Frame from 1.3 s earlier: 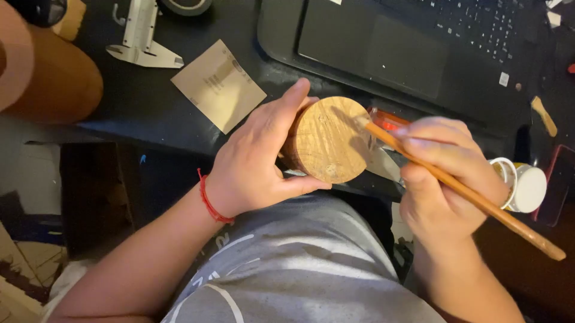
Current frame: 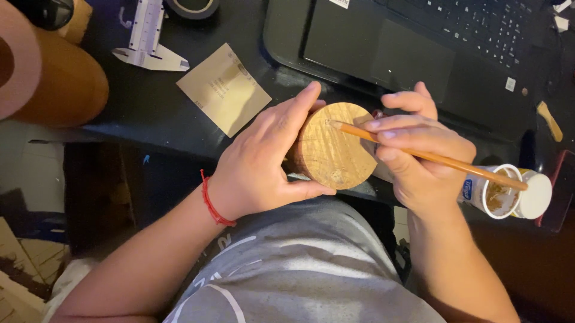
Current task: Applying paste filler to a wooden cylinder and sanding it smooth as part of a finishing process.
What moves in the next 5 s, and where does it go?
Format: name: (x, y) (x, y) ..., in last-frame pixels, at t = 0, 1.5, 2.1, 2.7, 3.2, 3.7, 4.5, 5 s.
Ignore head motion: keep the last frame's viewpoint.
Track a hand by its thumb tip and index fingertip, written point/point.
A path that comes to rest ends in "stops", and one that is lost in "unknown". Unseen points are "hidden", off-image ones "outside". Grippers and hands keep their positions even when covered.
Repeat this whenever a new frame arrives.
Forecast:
long orange wooden stick: (428, 156) (428, 150) (450, 174) (437, 205) (435, 192) (451, 212) (451, 218) (402, 207)
left hand: (332, 195)/(314, 90) (332, 195)/(313, 90) (331, 194)/(312, 89) (333, 193)/(314, 88) (333, 193)/(315, 87) (333, 192)/(315, 87) (333, 190)/(319, 84) (341, 197)/(309, 75)
right hand: (380, 149)/(381, 140) (379, 142)/(379, 135) (406, 168)/(407, 159) (392, 207)/(398, 192) (389, 188)/(395, 179) (398, 196)/(405, 190) (458, 231)/(440, 211) (398, 210)/(402, 205)

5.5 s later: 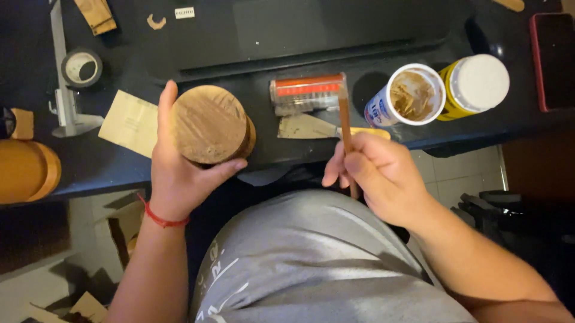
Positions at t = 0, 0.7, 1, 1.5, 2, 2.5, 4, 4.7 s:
long orange wooden stick: (349, 148) (241, 43) (217, 50) (227, 50) (291, 64) (272, 76) (235, 61) (228, 50)
left hand: (244, 163)/(167, 87) (240, 168)/(162, 85) (240, 170)/(162, 85) (241, 170)/(165, 84) (226, 165)/(151, 106) (226, 169)/(172, 87) (234, 166)/(188, 99) (237, 167)/(189, 99)
right hand: (346, 153)/(338, 176) (206, 78)/(216, 56) (192, 74)/(214, 57) (199, 56)/(234, 45) (298, 54)/(280, 68) (215, 106)/(240, 94) (200, 97)/(212, 89) (191, 90)/(210, 89)

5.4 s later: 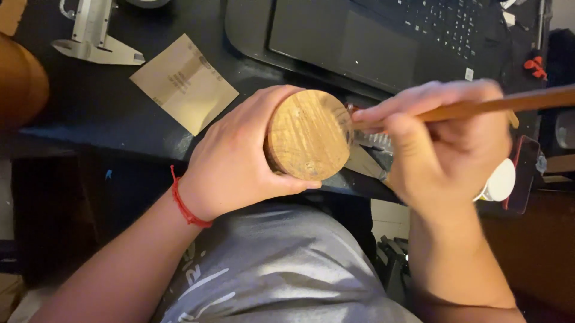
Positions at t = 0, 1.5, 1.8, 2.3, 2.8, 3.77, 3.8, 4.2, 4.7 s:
long orange wooden stick: (467, 109) (459, 175) (430, 179) (425, 177) (426, 165) (418, 113) (417, 116) (425, 164) (430, 159)
right hand: (396, 109)/(416, 106) (391, 172)/(409, 159) (347, 170)/(364, 162) (344, 174)/(354, 164) (341, 169)/(357, 160) (357, 134)/(372, 126) (358, 132)/(372, 121) (362, 164)/(375, 156) (395, 147)/(415, 144)

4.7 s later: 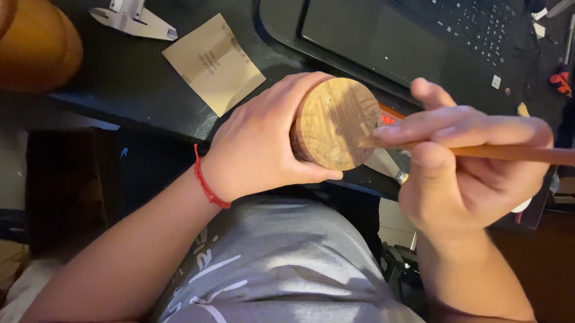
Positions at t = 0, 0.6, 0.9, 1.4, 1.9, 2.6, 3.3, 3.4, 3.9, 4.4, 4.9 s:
long orange wooden stick: (472, 151) (473, 158) (473, 171) (485, 81) (452, 61) (463, 94) (484, 77) (482, 63) (427, 44) (421, 39) (461, 39)
right hand: (437, 136)/(456, 136) (406, 151)/(428, 143) (419, 158)/(439, 155) (457, 61)/(474, 61) (391, 71)/(406, 63) (329, 107)/(328, 93) (418, 80)/(428, 75) (419, 69)/(428, 66) (388, 53)/(393, 60) (375, 52)/(388, 53) (364, 67)/(388, 62)

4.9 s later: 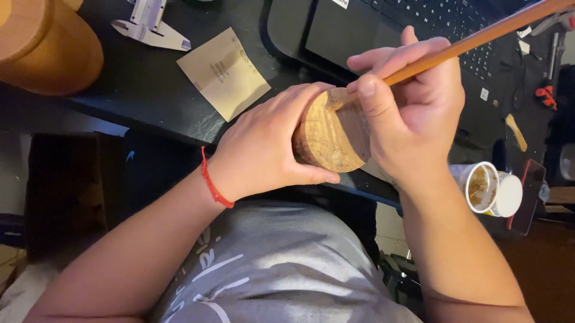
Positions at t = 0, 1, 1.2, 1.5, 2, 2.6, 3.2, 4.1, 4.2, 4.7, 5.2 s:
wooden cylinder: (336, 131) (338, 129) (338, 130) (338, 131) (340, 130) (339, 130) (340, 130) (340, 130) (342, 129) (349, 135) (353, 131)
long orange wooden stick: (445, 54) (464, 114) (448, 177) (468, 172) (470, 81) (436, 50) (454, 91) (500, 147) (504, 164) (568, 224) (506, 211)
left hand: (335, 182)/(327, 89) (334, 181)/(330, 88) (334, 181)/(329, 89) (335, 180)/(330, 88) (336, 184)/(334, 82) (336, 184)/(333, 82) (337, 184)/(334, 82) (333, 179)/(334, 114) (335, 176)/(336, 104) (315, 176)/(320, 97) (363, 189)/(366, 160)
right hand: (362, 76)/(383, 73) (356, 109)/(364, 105) (373, 130)/(363, 134) (388, 127)/(388, 134) (399, 94)/(408, 85) (378, 61)/(391, 71) (390, 74)/(408, 99) (482, 129)/(480, 136) (490, 150)/(486, 154) (527, 218)/(519, 200) (479, 208)/(467, 190)

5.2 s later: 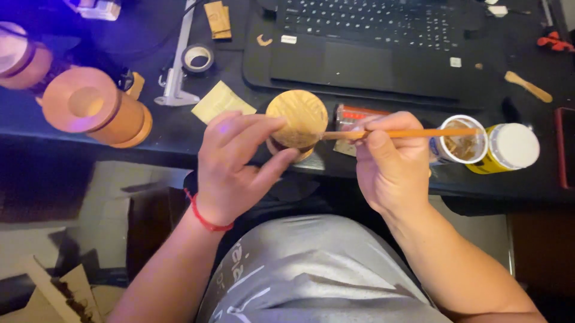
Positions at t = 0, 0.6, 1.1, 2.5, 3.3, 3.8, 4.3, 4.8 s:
long orange wooden stick: (402, 134) (371, 117) (361, 124) (432, 127) (418, 132) (422, 138) (419, 115) (346, 50)
left hand: (294, 148)/(280, 124) (315, 134)/(313, 122) (316, 137)/(310, 127) (323, 116)/(316, 128) (284, 99)/(277, 106) (265, 112)/(287, 101) (263, 122)/(273, 102) (264, 129)/(272, 97)
right hand: (374, 136)/(374, 129) (362, 110)/(357, 127) (359, 115)/(343, 128) (411, 113)/(409, 120) (403, 120)/(407, 131) (411, 126)/(409, 134) (386, 113)/(368, 106) (307, 66)/(315, 68)

